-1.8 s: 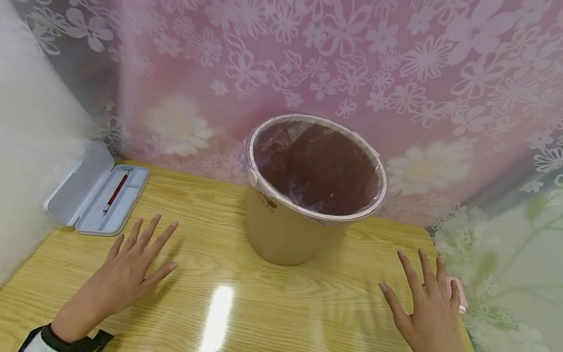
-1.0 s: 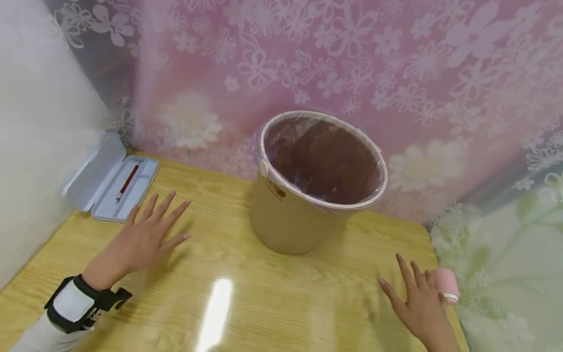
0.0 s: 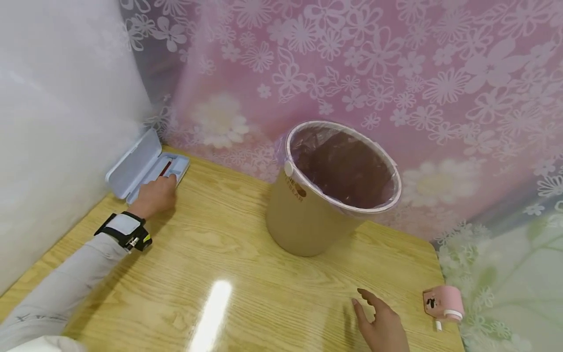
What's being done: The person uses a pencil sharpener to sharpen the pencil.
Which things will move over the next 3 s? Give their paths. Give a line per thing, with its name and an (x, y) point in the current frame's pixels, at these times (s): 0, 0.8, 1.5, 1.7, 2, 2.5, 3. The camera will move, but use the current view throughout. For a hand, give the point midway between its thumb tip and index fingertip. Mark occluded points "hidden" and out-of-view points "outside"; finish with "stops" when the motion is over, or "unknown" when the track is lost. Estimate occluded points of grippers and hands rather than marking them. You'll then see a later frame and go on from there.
light blue pencil case: (148, 172) (199, 229) (229, 247) (237, 250) (249, 252) (269, 263) (272, 262)
red pencil: (163, 172) (206, 232) (237, 245) (245, 250) (256, 254) (274, 267) (276, 271)
left hand: (174, 190) (209, 261) (221, 271) (225, 273) (238, 279) (246, 287) (255, 284)
right hand: (358, 294) (319, 277) (290, 276) (284, 280) (275, 290) (295, 304) (294, 302)

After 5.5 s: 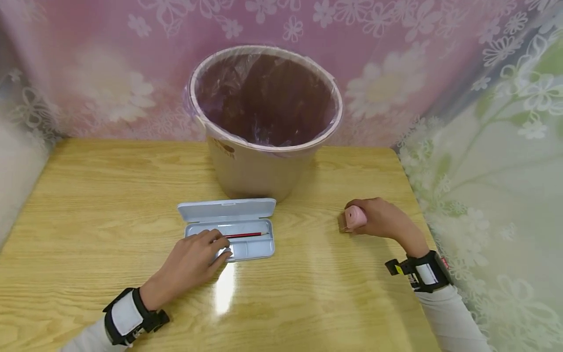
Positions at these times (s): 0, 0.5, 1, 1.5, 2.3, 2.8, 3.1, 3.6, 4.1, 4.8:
red pencil: (243, 236) (243, 236) (244, 235) (242, 232) (250, 238) (262, 237) (265, 234) (267, 237) (263, 237) (257, 236)
pink hand-crank pencil sharpener: (354, 219) (297, 235) (287, 237) (287, 237) (287, 236) (288, 236) (287, 235) (283, 237) (292, 236) (300, 236)
left hand: (233, 250) (233, 235) (238, 238) (236, 235) (245, 240) (262, 240) (267, 239) (279, 239) (289, 239) (306, 240)
right hand: (352, 222) (301, 238) (289, 241) (287, 240) (287, 241) (286, 240) (285, 239) (282, 240) (304, 238) (311, 254)

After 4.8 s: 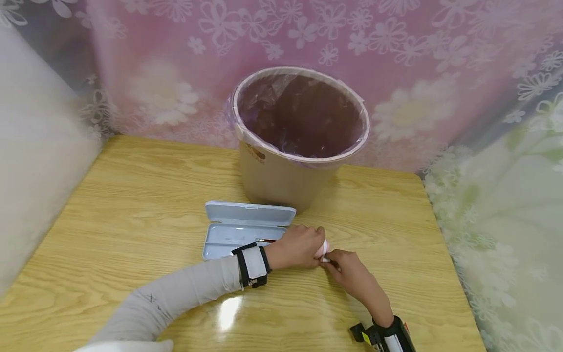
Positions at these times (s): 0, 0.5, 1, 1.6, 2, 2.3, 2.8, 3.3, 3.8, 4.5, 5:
right hand: (326, 267) (330, 269) (336, 256) (337, 237) (332, 234) (330, 238) (326, 267) (334, 267) (338, 256) (331, 229) (329, 243)

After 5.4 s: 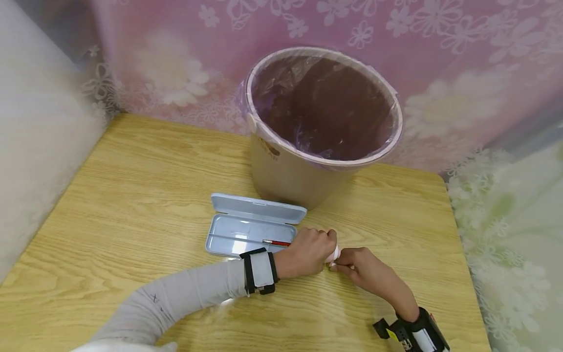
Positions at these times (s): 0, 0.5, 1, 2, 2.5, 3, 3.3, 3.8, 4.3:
right hand: (338, 270) (346, 272) (342, 235) (339, 270) (346, 268) (343, 235) (340, 240) (341, 253) (340, 276)

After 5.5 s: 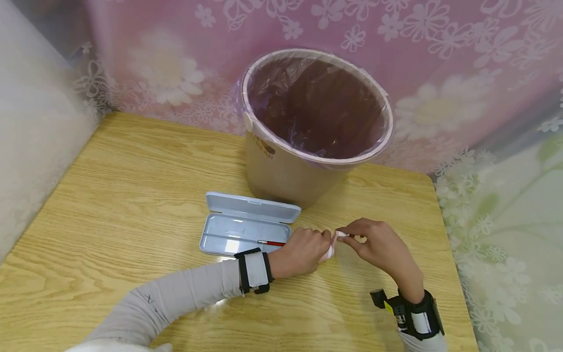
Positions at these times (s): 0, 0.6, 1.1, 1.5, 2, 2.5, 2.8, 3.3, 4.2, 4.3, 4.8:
right hand: (342, 236) (335, 256) (340, 275) (346, 254) (345, 239) (336, 239) (335, 260) (337, 276) (337, 236) (335, 242) (332, 271)

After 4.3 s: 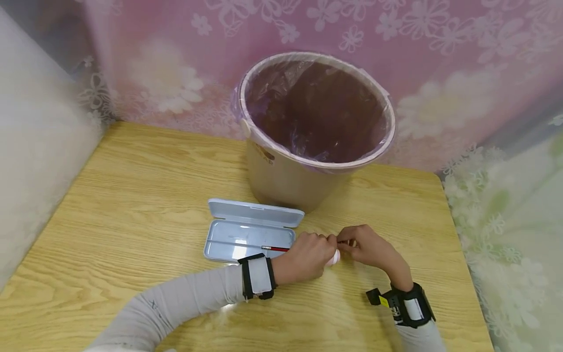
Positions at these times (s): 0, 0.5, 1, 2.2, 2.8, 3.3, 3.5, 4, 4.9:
right hand: (340, 245) (338, 275) (347, 279) (341, 246) (339, 281) (347, 277) (349, 271) (348, 250) (345, 257)

